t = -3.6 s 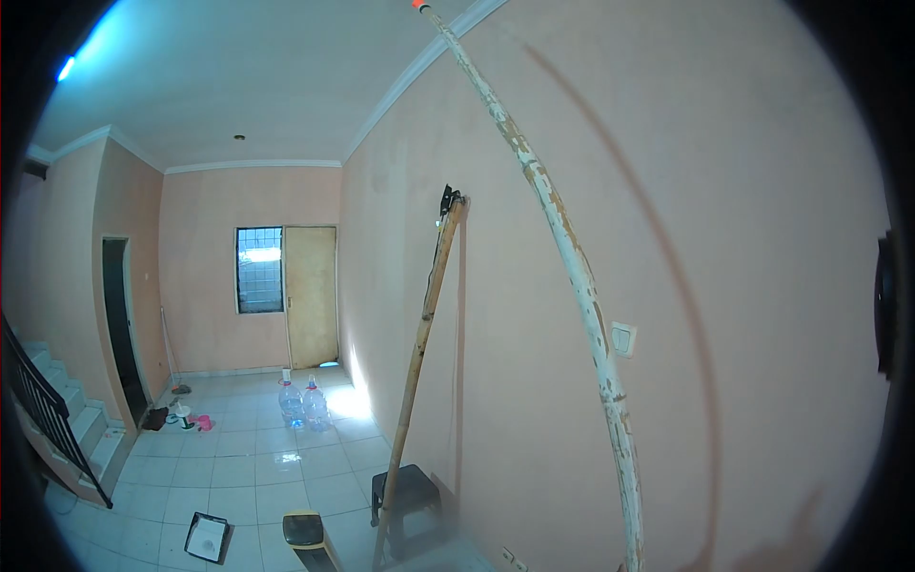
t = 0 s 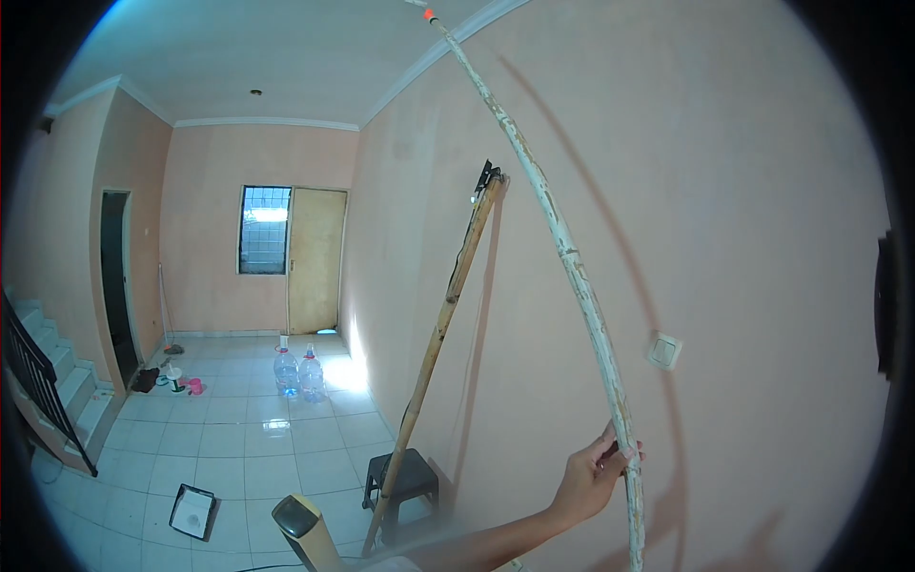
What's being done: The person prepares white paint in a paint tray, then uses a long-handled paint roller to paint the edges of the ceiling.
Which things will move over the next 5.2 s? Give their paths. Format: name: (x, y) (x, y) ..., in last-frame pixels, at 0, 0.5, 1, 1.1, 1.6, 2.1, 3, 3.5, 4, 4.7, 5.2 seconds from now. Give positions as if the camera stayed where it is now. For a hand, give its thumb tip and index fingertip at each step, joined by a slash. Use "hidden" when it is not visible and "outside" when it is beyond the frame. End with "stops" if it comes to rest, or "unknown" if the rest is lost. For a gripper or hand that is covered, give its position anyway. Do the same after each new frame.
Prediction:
long-handled paint roller: hidden (517, 278) (533, 276) (510, 271) (439, 237) (434, 224) hidden hidden (372, 356) (214, 425) (218, 491)

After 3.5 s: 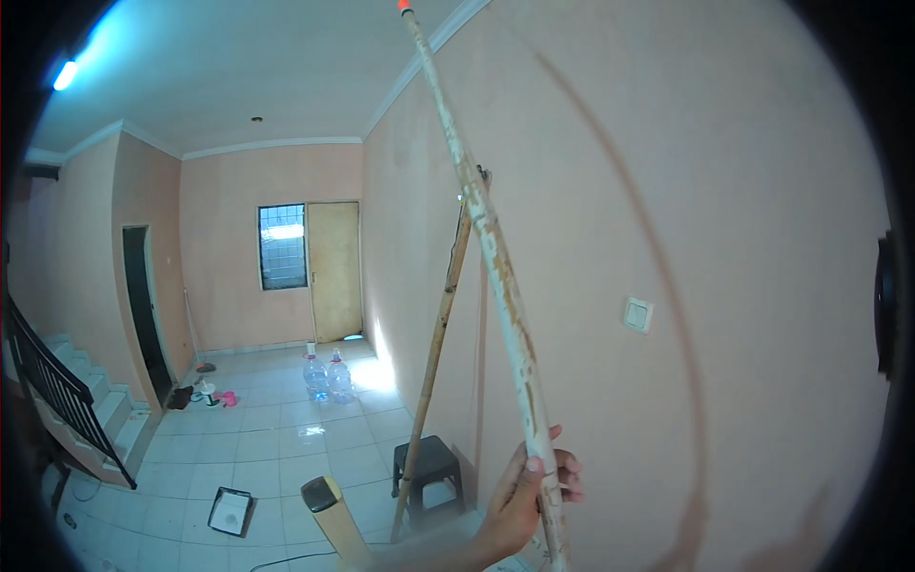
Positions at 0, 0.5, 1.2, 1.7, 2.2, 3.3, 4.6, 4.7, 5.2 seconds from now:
long-handled paint roller: hidden (349, 326) (242, 397) (244, 454) (216, 491) (198, 571) outside outside (199, 562)
black paint tray: (230, 512) (230, 512) (230, 512) (230, 512) (230, 512) (230, 512) (230, 512) (187, 500) (190, 493)

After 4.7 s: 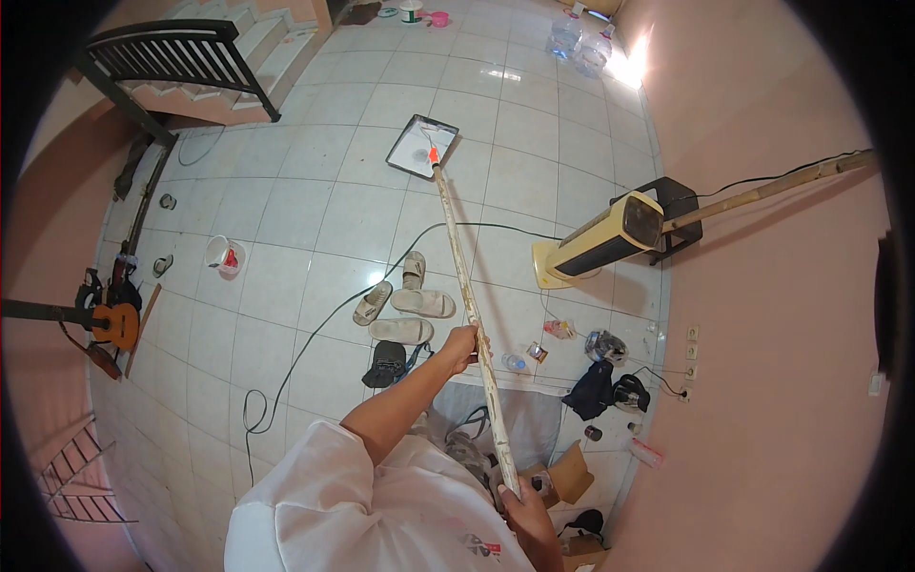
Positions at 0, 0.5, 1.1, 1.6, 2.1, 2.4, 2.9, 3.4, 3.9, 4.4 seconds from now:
long-handled paint roller: (472, 307) (465, 277) (454, 254) (455, 267) (448, 298) (448, 314) (449, 319) (446, 311) (446, 311) (446, 326)
black paint tray: (422, 147) (420, 131) (412, 111) (411, 120) stops
left hand: (476, 323)/(485, 333) (468, 286)/(477, 295) (454, 254)/(464, 261) (454, 269)/(462, 274) (447, 308)/(455, 314) (448, 330)/(457, 337) (449, 329)/(457, 334) (449, 328)/(458, 330) (449, 320)/(459, 328) (453, 346)/(462, 355)
right hand: (504, 490)/(503, 485) (504, 441)/(509, 438) (489, 393)/(502, 390) (475, 409)/(488, 405) (466, 462)/(480, 455) (469, 485)/(482, 480) (470, 483)/(481, 475) (468, 478)/(479, 471) (469, 476)/(481, 470) (471, 511)/(481, 503)

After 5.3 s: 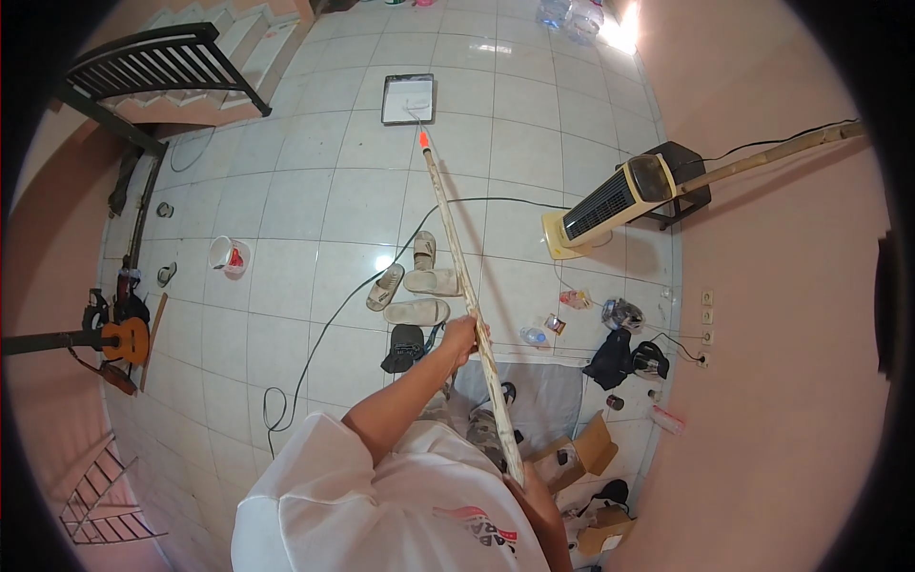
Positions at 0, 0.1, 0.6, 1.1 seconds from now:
right hand: (507, 474)/(516, 463) (504, 454)/(513, 446) (507, 455)/(515, 447) (507, 461)/(514, 449)

